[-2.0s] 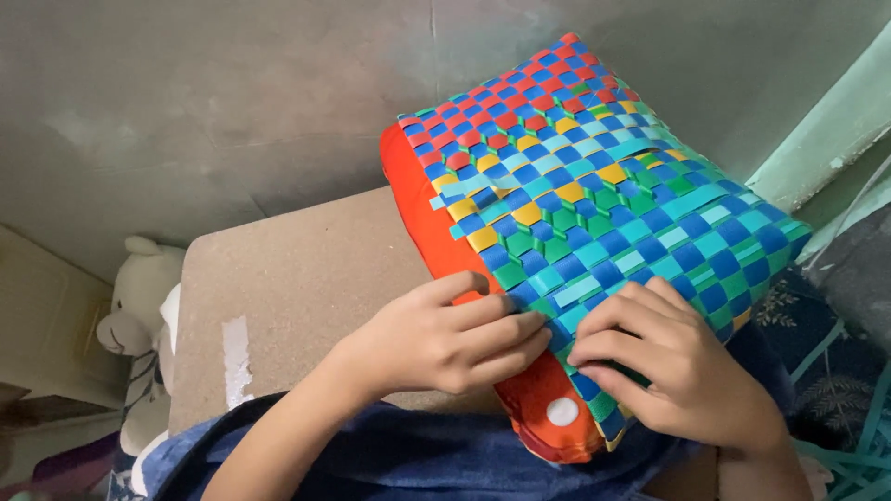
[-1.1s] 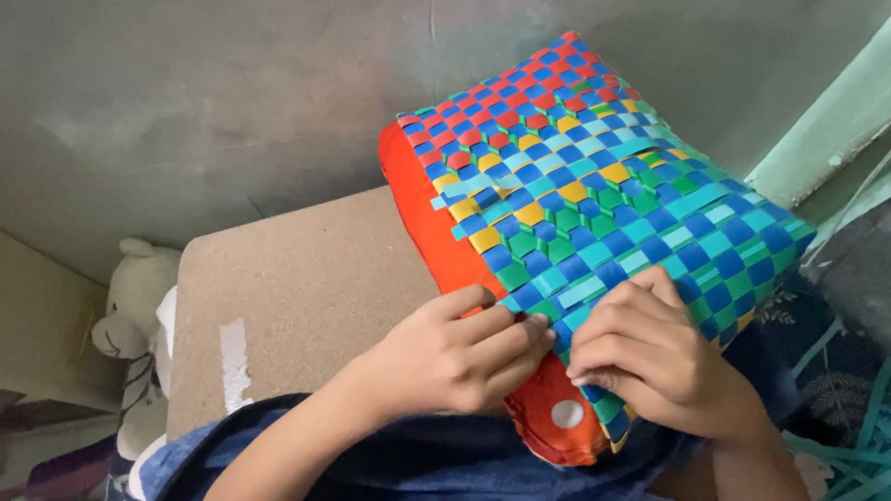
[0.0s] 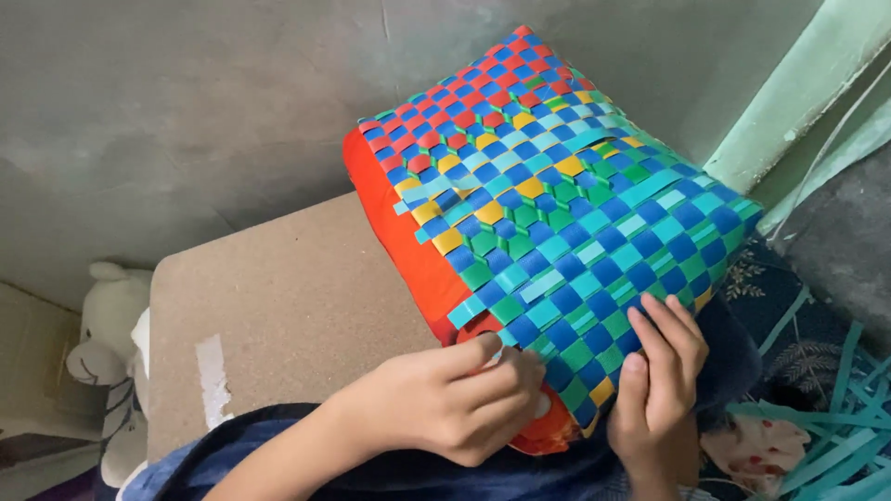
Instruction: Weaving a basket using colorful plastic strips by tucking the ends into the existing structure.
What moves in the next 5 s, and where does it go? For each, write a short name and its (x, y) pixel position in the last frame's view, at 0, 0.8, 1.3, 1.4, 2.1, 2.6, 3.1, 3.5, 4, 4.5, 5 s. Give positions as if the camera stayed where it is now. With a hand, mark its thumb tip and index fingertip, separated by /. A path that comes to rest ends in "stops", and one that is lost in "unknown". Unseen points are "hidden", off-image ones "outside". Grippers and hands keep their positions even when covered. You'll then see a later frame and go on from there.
multicolored woven plastic basket: (548, 220) (626, 189) (641, 193) (645, 192) (601, 203) (578, 198) (615, 184) (580, 202) (572, 200) (561, 202) (558, 201)
thin teal plastic strip: hidden outside outside outside outside (876, 295) (755, 383) (655, 412) (603, 396) (643, 435) (593, 423)
left hand: (534, 397)/(533, 378) (541, 290)/(517, 307) (592, 340)/(573, 315) (634, 366)/(667, 358) (559, 422)/(571, 415) (581, 412)/(583, 392) (677, 340)/(676, 290) (605, 305)/(624, 248) (583, 311)/(608, 249) (577, 314)/(602, 254) (576, 313)/(601, 254)
right hand: (638, 358)/(633, 310) (734, 334)/(793, 294) (800, 318)/(794, 285) (797, 317)/(794, 281) (850, 341)/(844, 297) (716, 362)/(715, 324) (683, 425)/(692, 366) (859, 368)/(854, 341) (580, 437)/(598, 438) outside (619, 440)/(604, 413)

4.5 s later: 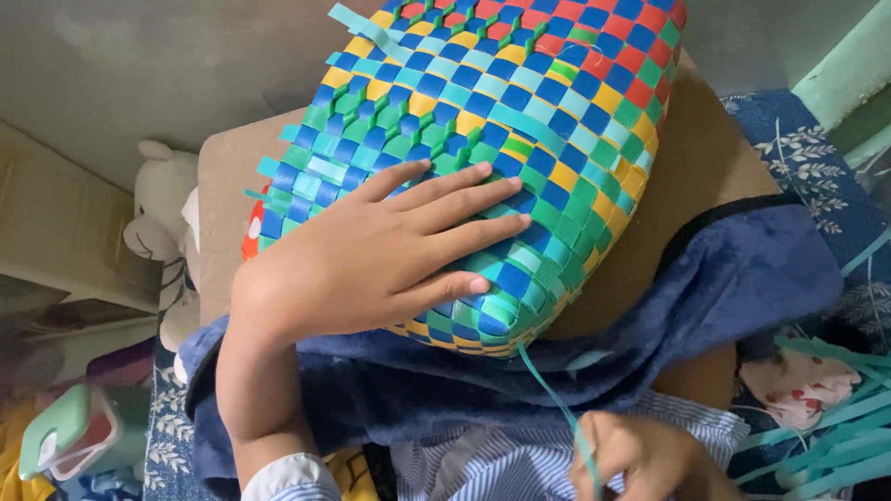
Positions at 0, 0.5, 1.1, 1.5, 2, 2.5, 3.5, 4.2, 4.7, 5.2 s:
multicolored woven plastic basket: (473, 156) (469, 154) (464, 159) (463, 160) (468, 160) (464, 149) (456, 153) (451, 151) stops
thin teal plastic strip: (565, 411) (536, 388) (529, 417) (569, 400) (579, 397) (609, 362) (576, 366) (575, 376) (562, 365) (572, 376)
left hand: (482, 289)/(526, 217) (483, 287)/(525, 217) (484, 296)/(528, 223) (483, 296)/(527, 223) (480, 389)/(549, 253) (481, 363)/(551, 257) (540, 324)/(562, 288) (540, 322)/(558, 286) (537, 319)/(551, 285) (538, 320)/(548, 288)
right hand: outside (560, 406)/(551, 377) outside/(515, 500) (602, 438)/(579, 449) (587, 487)/(570, 484) (569, 358)/(536, 370) (539, 352)/(542, 354) (531, 336)/(549, 344) (520, 342)/(549, 349) (538, 343)/(555, 338)

